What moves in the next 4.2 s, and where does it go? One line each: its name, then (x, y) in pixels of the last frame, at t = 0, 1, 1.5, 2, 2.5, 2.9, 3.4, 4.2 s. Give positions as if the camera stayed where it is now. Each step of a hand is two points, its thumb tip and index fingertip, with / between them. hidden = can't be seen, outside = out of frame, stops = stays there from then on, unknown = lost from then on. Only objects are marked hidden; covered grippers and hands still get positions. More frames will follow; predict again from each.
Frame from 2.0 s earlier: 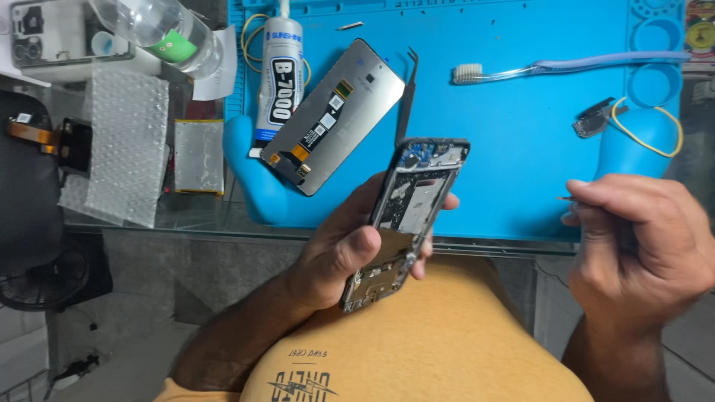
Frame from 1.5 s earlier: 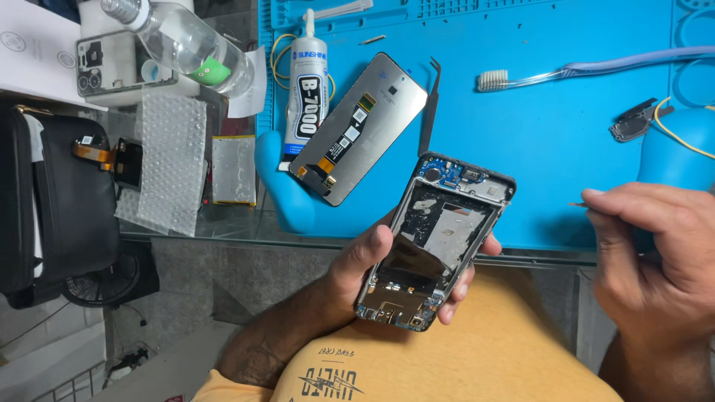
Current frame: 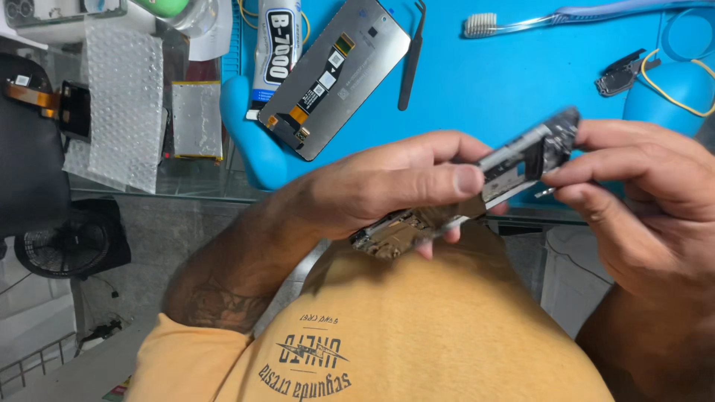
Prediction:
opened smartphone chassis: (475, 194) (447, 165) (433, 157) (414, 157) (420, 161) (415, 152) (370, 157) (372, 167)
small black-handled precision screwdriver: (552, 191) (598, 178) (507, 143) (476, 136) (476, 142) (476, 146) (467, 147) (453, 147)
left hand: (475, 180)/(501, 180) (444, 229)/(405, 92) (437, 219)/(379, 89) (435, 218)/(370, 91) (428, 236)/(368, 89) (430, 226)/(339, 94) (363, 119)/(355, 80) (364, 125)/(357, 89)
right hand: (559, 177)/(559, 168) (606, 174)/(606, 170) (514, 134)/(518, 133) (487, 128)/(484, 132) unknown

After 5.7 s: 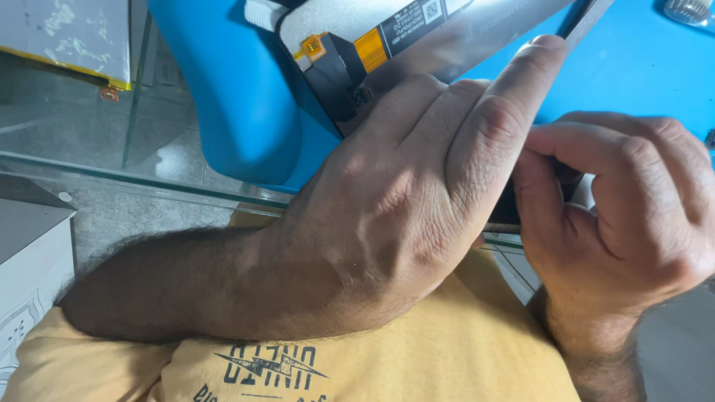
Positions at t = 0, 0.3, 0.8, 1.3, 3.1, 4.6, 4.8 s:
opened smartphone chassis: (506, 205) (510, 196) (510, 199) (537, 184) (620, 223) (644, 127) (651, 122)
small black-handled precision screwdriver: (567, 176) (564, 175) (552, 163) (539, 150) (702, 208) (713, 164) (708, 169)
left hand: (504, 114)/(552, 44) (511, 116)/(554, 30) (512, 117)/(553, 43) (487, 215)/(549, 52) (541, 201)/(576, 184) (662, 198)/(687, 155) (668, 181)/(689, 146)
right hand: (531, 106)/(533, 139) (546, 108)/(537, 138) (551, 98)/(537, 137) (558, 121)/(559, 143) outside/(704, 214) (702, 127)/(712, 144) (693, 136)/(711, 149)

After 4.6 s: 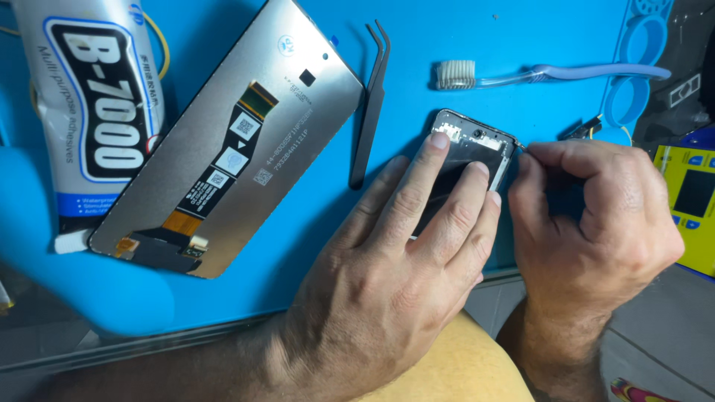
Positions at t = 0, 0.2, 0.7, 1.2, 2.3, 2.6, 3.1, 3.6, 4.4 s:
opened smartphone chassis: (452, 181) (451, 177) (449, 175) (450, 174) (449, 172) (445, 173) stops
left hand: (482, 242)/(496, 195) (471, 233)/(493, 188) (475, 232)/(492, 186) (479, 230)/(492, 188) (473, 230)/(489, 189) (467, 223)/(485, 188) stops
right hand: (539, 141)/(546, 158) (538, 148)/(548, 162) (541, 136)/(541, 158) (532, 131)/(543, 157) (535, 125)/(538, 151) (529, 126)/(534, 148) (531, 128)/(536, 153) (531, 120)/(532, 145) (527, 119)/(533, 146)

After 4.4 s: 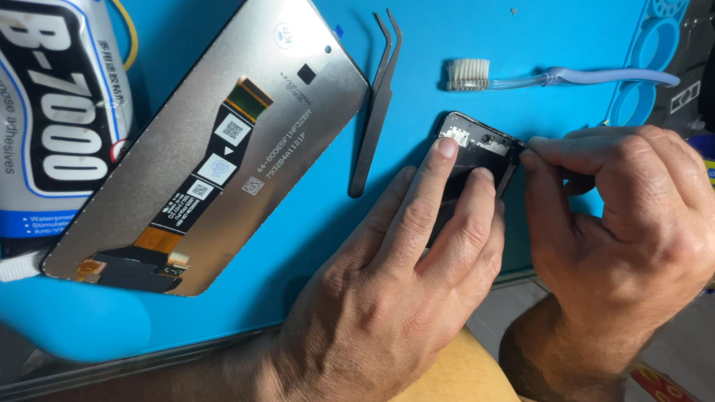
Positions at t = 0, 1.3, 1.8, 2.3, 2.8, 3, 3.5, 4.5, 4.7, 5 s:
opened smartphone chassis: (455, 188) (463, 197) (463, 201) (463, 200) (465, 205) (462, 204) (514, 261) (457, 196) (459, 193) (457, 188)
small black-handled precision screwdriver: (575, 180) (587, 196) (563, 196) (568, 199) (567, 189) (614, 219) (576, 293) (533, 159) (527, 165) (521, 157)
left hand: (478, 246)/(496, 201) (494, 280)/(514, 217) (498, 277)/(511, 215) (502, 272)/(512, 216) (500, 275)/(512, 218) (487, 288)/(510, 221) (589, 337)/(544, 317) (455, 311)/(454, 198) (451, 305)/(451, 194) (459, 298)/(455, 195)
right hand: (538, 127)/(543, 158) (557, 146)/(565, 167) (535, 153)/(557, 175) (539, 148)/(554, 173) (537, 144)/(552, 165) (578, 171)/(582, 187) (527, 266)/(527, 269) (505, 109)/(508, 129) (504, 110)/(501, 129) (498, 114)/(498, 126)

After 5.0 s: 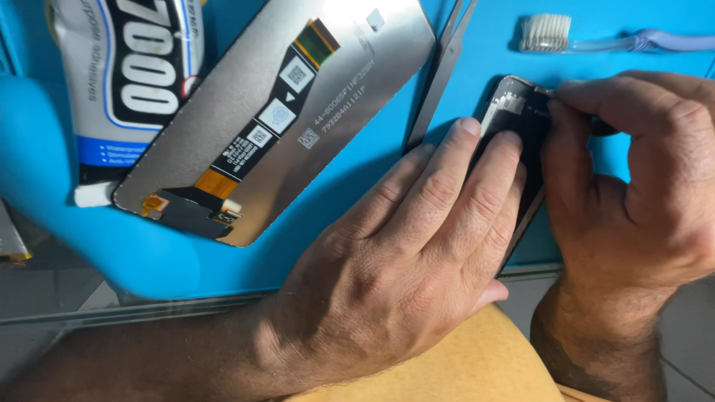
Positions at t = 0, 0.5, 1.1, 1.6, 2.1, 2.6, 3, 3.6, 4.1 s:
opened smartphone chassis: (521, 156) (520, 149) (518, 150) (518, 147) (517, 143) (512, 147) (507, 143) (514, 139) (506, 137)
left hand: (505, 280)/(519, 163) (511, 268)/(522, 166) (504, 276)/(520, 167) (517, 262)/(519, 166) (511, 240)/(514, 163) (508, 225)/(511, 158) (507, 228)/(511, 146) (511, 263)/(517, 162) (501, 252)/(511, 153)
right hand: (578, 74)/(576, 87) (573, 79)/(572, 85) (575, 83)/(569, 86) (566, 83)/(562, 91) (575, 71)/(562, 86) (579, 70)/(569, 88) (570, 70)/(557, 82) (568, 61)/(557, 88) (563, 59)/(551, 86)

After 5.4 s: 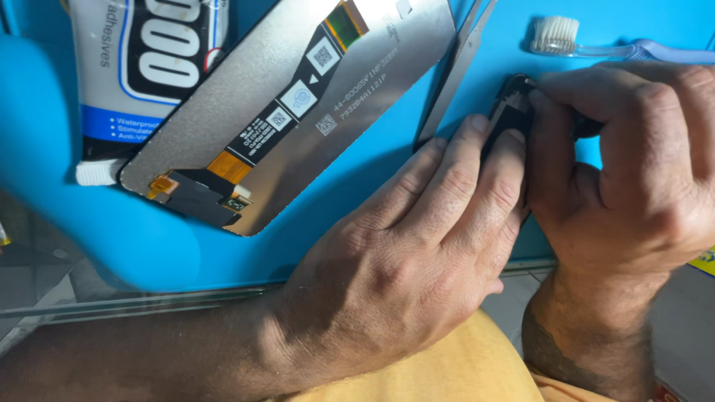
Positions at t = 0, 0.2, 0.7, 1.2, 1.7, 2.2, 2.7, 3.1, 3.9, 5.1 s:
opened smartphone chassis: (508, 132) (515, 138) (514, 137) (508, 130) (507, 130) (512, 137) (514, 140) (520, 157) (521, 169) (517, 159)
small black-handled precision screwdriver: (585, 125) (596, 129) (590, 130) (585, 125) (582, 125) (589, 123) (525, 85) (559, 86) (608, 130) (599, 144)
left hand: (510, 249)/(521, 151) (504, 234)/(516, 149) (512, 243)/(519, 149) (511, 233)/(519, 145) (511, 231)/(516, 145) (501, 227)/(515, 144) (497, 222)/(514, 143) (500, 262)/(520, 156) (497, 283)/(524, 170) (502, 283)/(525, 165)
right hand: (568, 70)/(556, 96) (574, 74)/(567, 100) (565, 67)/(559, 90) (561, 66)/(551, 87) (559, 60)/(547, 89) (560, 56)/(547, 84) (556, 51)/(539, 78) (580, 62)/(580, 79) (579, 75)/(585, 99) (574, 76)/(568, 104)

